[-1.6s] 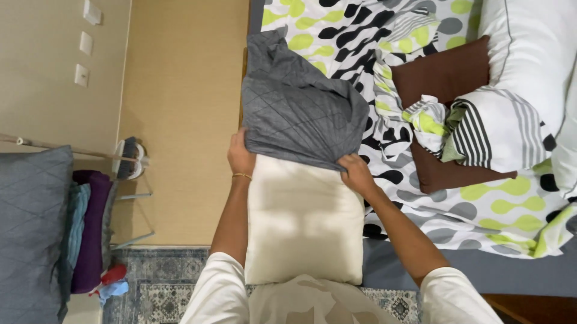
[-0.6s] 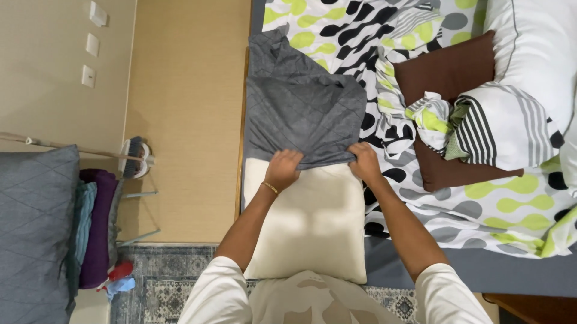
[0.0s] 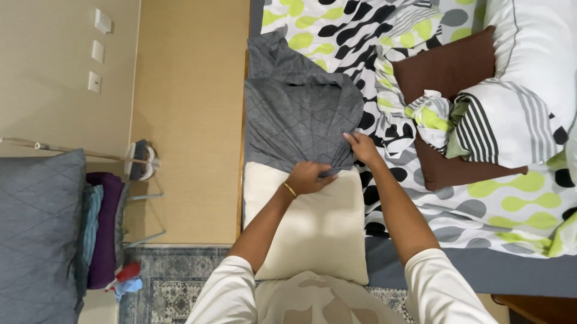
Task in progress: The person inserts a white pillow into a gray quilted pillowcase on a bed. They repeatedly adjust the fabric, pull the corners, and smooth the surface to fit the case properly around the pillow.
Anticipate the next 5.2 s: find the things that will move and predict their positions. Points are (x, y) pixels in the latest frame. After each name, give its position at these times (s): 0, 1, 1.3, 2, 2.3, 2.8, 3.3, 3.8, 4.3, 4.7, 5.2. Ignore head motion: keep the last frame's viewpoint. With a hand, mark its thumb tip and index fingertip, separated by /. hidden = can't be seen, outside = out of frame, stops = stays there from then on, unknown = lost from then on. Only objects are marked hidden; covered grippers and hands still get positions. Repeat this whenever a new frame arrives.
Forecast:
cream white pillow: (308, 216) (302, 212) (300, 215) (305, 214) (305, 216) (305, 215) (300, 210) (302, 208) (305, 208) (313, 212) (326, 213)
gray quilted pillowcase: (300, 112) (294, 106) (293, 108) (298, 112) (293, 115) (300, 115) (289, 113) (297, 106) (306, 106) (313, 99) (333, 63)
left hand: (334, 178)/(326, 177) (331, 116)/(317, 119) (328, 118)/(320, 127) (328, 137)/(323, 146) (342, 143)/(337, 154) (318, 126)/(316, 138) (309, 101)/(312, 114) (344, 159)/(339, 136) (336, 146)/(342, 132) (325, 132)/(333, 114) (317, 122)/(326, 103)
right hand: (343, 134)/(351, 145) (341, 152)/(340, 152) (336, 153)/(339, 164) (339, 130)/(355, 115) (335, 129)/(340, 128) (350, 117)/(348, 123) (337, 166)/(333, 134) (353, 140)/(349, 141) (337, 146)/(356, 135) (328, 162)/(337, 156) (321, 141)/(328, 126)

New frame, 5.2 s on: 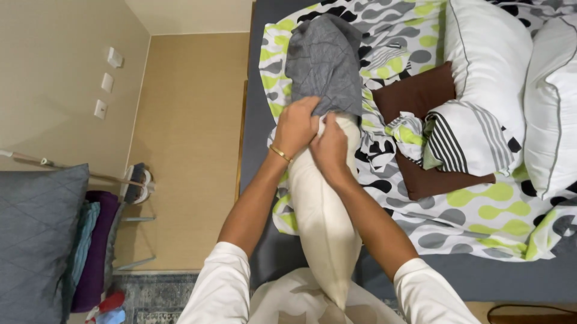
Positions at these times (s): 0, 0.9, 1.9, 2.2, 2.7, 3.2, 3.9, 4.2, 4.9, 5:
cream white pillow: (323, 198) (294, 195) (287, 207) (289, 211) (294, 189) (305, 189) (302, 185) (306, 187) (302, 195) (301, 190)
gray quilted pillowcase: (325, 67) (288, 95) (292, 111) (302, 115) (294, 95) (302, 92) (297, 89) (296, 93) (307, 97) (301, 94)
left hand: (313, 116)/(320, 101) (256, 135)/(258, 123) (241, 163)/(237, 158) (251, 167)/(249, 162) (247, 152)/(243, 150) (254, 158)/(251, 159) (299, 142)/(292, 120) (302, 140)/(307, 133) (311, 140)/(309, 142) (311, 140)/(308, 142)
right hand: (317, 134)/(322, 122) (340, 136)/(338, 131) (344, 162)/(342, 158) (345, 174)/(347, 168) (335, 136)/(334, 131) (340, 130)/(340, 126) (319, 139)/(318, 134) (338, 141)/(339, 133) (339, 157)/(342, 158) (345, 150)/(344, 144)

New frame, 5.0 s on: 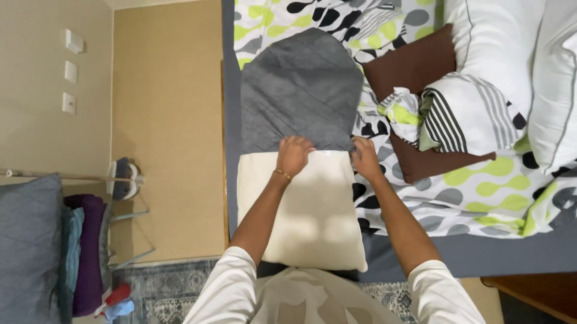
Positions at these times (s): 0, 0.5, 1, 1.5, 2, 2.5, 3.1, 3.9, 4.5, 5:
cream white pillow: (307, 202) (307, 208) (308, 206) (316, 199) (323, 178) (306, 178) (331, 151) (319, 167) (318, 173) (310, 164)
gray quilted pillowcase: (300, 94) (300, 98) (295, 99) (288, 90) (306, 45) (286, 60) (302, 40) (280, 81) (294, 82) (263, 76)
left hand: (315, 148)/(312, 149) (317, 154)/(325, 152) (308, 134)/(310, 135) (321, 120)/(318, 116) (314, 102)/(315, 98) (279, 107)/(279, 106) (282, 113)/(287, 108) (263, 143)/(260, 142) (299, 144)/(301, 140) (260, 136)/(253, 130)
right hand: (353, 152)/(351, 146) (335, 157)/(336, 152) (337, 169)/(335, 177) (330, 142)/(329, 141) (321, 108)/(321, 101) (297, 158)/(322, 138) (299, 117)/(291, 115) (299, 173)/(322, 149) (323, 127)/(319, 134) (292, 147)/(299, 156)

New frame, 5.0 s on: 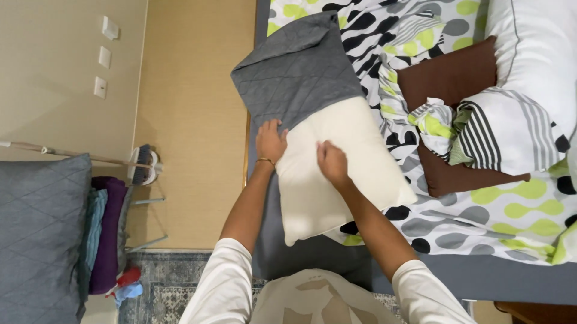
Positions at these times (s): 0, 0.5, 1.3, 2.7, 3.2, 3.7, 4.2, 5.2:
cream white pillow: (334, 164) (336, 170) (332, 166) (341, 172) (336, 165) (342, 202) (341, 216) (339, 221)
gray quilted pillowcase: (298, 72) (304, 79) (292, 78) (340, 74) (336, 66) (338, 102) (338, 121) (333, 115)
left hand: (287, 131)/(281, 125) (332, 124)/(326, 111) (324, 118)/(325, 117) (303, 134)/(289, 122) (289, 115)/(288, 113) (290, 159)/(296, 156) (293, 172)/(292, 176) (286, 129)/(274, 127)
right hand: (317, 145)/(323, 155) (350, 144)/(382, 139) (349, 119)/(357, 129) (394, 146)/(398, 156) (391, 104)/(387, 99) (380, 163)/(379, 163) (383, 176)/(377, 179) (379, 116)/(387, 120)

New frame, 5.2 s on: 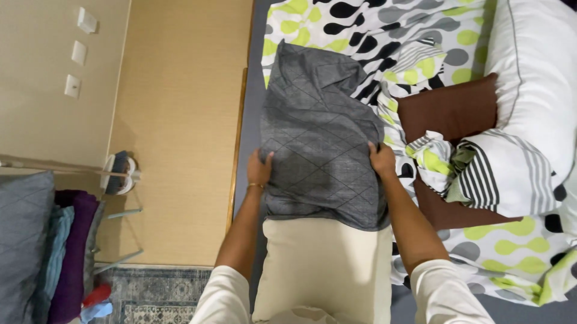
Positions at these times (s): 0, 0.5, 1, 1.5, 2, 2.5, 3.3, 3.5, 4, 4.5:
cream white pillow: (325, 252) (327, 254) (330, 253) (322, 255) (322, 262) (319, 258) (319, 268) (318, 268) (325, 268) (313, 247)
gray quilted pillowcase: (322, 140) (325, 143) (326, 144) (319, 147) (322, 150) (317, 149) (318, 156) (317, 156) (325, 160) (315, 116)
left hand: (272, 153)/(260, 149) (271, 158)/(262, 159) (278, 173)/(272, 177) (276, 169)/(269, 170) (285, 175)/(280, 175) (280, 175)/(276, 162) (280, 185)/(282, 184) (276, 184)/(276, 172) (298, 171)/(303, 177) (342, 136)/(332, 140)
right hand: (369, 143)/(377, 146) (385, 153)/(385, 159) (380, 163)/(381, 162) (368, 164)/(372, 165) (302, 164)/(305, 164) (306, 182)/(306, 182) (287, 175)/(284, 175) (284, 183)/(279, 183) (309, 163)/(305, 160) (363, 101)/(357, 99)

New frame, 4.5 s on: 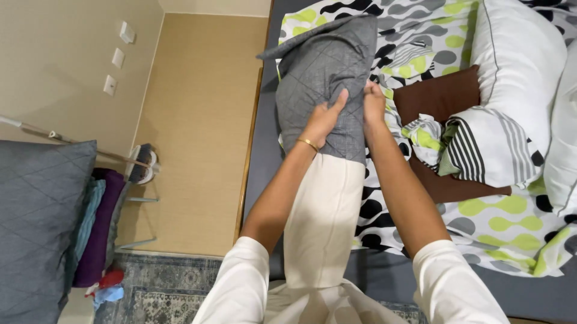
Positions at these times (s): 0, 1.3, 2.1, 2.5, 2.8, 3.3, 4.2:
cream white pillow: (323, 207) (320, 218) (319, 210) (324, 211) (321, 209) (322, 218) (313, 220)
gray quilted pillowcase: (326, 90) (330, 117) (332, 106) (339, 106) (338, 104) (340, 112) (327, 114)
left hand: (350, 91)/(340, 107) (330, 146)/(309, 152) (326, 103)/(322, 106) (348, 100)/(344, 99) (343, 98)/(336, 98) (339, 110)/(337, 115) (320, 117)/(326, 110)
right hand: (365, 83)/(360, 83) (348, 112)/(349, 111) (351, 102)/(351, 101) (358, 100)/(358, 98) (353, 106)/(356, 99) (362, 102)/(357, 105) (345, 119)/(338, 105)

